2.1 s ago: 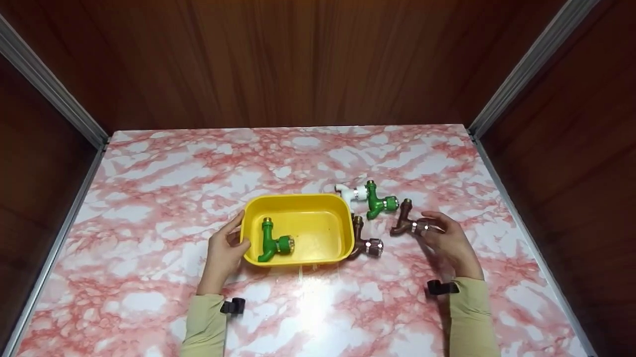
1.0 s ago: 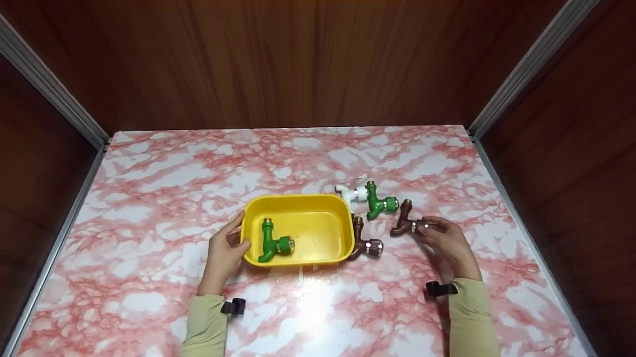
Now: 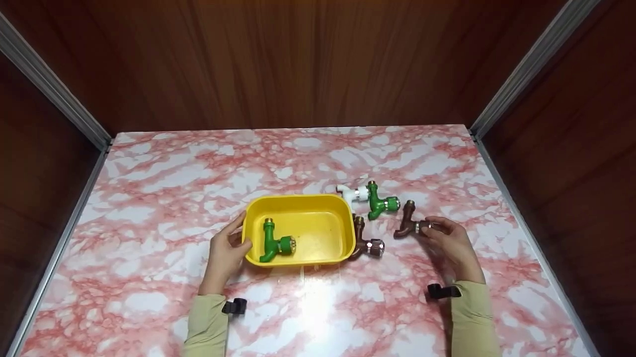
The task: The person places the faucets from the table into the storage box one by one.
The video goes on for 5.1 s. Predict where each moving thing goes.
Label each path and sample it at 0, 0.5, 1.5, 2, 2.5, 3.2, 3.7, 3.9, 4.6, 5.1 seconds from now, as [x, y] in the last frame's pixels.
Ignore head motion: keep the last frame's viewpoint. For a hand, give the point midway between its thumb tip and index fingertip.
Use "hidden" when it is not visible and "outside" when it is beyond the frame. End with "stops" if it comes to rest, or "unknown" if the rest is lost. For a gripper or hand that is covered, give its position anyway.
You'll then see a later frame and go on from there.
brown faucet: [411, 225] [412, 228] [414, 227] [413, 226] [409, 225] [405, 226] [399, 227] [396, 227] [385, 228] [376, 229]
right hand: [429, 221] [429, 223] [431, 222] [432, 221] [429, 220] [425, 220] [418, 221] [416, 221] [406, 221] [398, 223]

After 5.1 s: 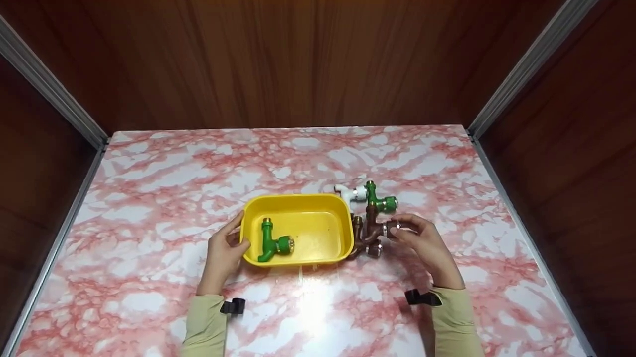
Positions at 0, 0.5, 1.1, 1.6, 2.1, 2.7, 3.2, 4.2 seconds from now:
brown faucet: [375, 229] [371, 228] [367, 230] [361, 231] [360, 228] [350, 229] [342, 229] [331, 231]
right hand: [396, 223] [393, 222] [388, 224] [381, 224] [381, 222] [371, 221] [362, 221] [351, 223]

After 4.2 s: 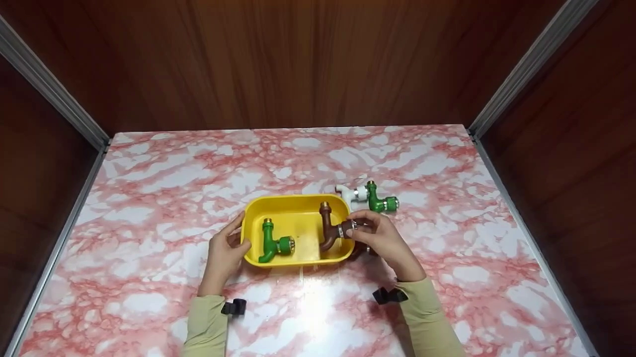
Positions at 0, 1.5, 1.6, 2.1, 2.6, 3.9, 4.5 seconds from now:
brown faucet: [332, 231] [313, 235] [312, 236] [309, 238] [306, 239] stops
right hand: [352, 223] [331, 226] [330, 227] [326, 229] [324, 230] stops

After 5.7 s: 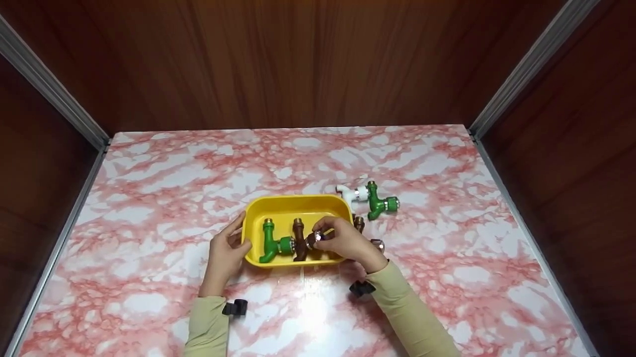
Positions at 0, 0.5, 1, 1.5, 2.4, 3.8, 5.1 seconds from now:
right hand: [320, 236] [319, 233] [319, 220] [320, 218] [320, 219] [326, 215] [346, 209]

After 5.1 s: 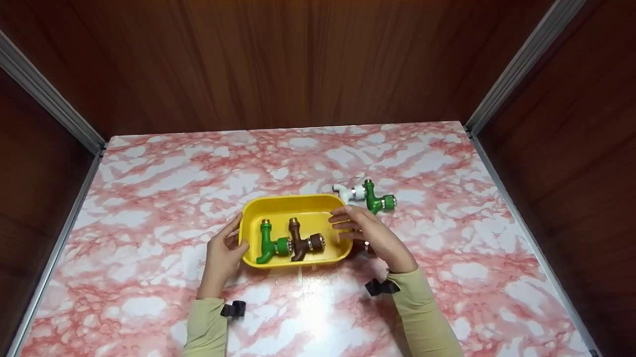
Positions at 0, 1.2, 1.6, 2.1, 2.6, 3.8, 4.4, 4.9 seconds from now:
right hand: [342, 208] [365, 204] [371, 206] [379, 208] [385, 212] [391, 219] [389, 221] [388, 223]

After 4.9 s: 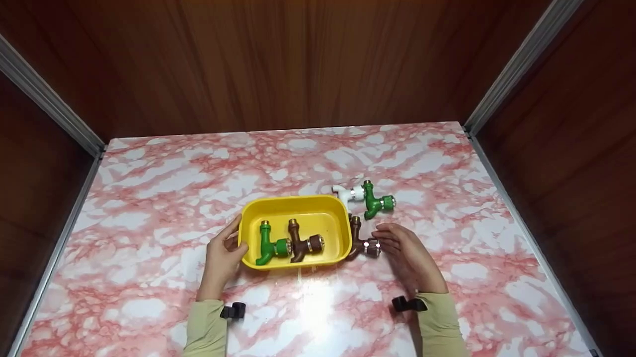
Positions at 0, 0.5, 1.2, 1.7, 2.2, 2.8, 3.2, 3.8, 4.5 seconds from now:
right hand: [388, 224] [385, 226] [380, 233] stops

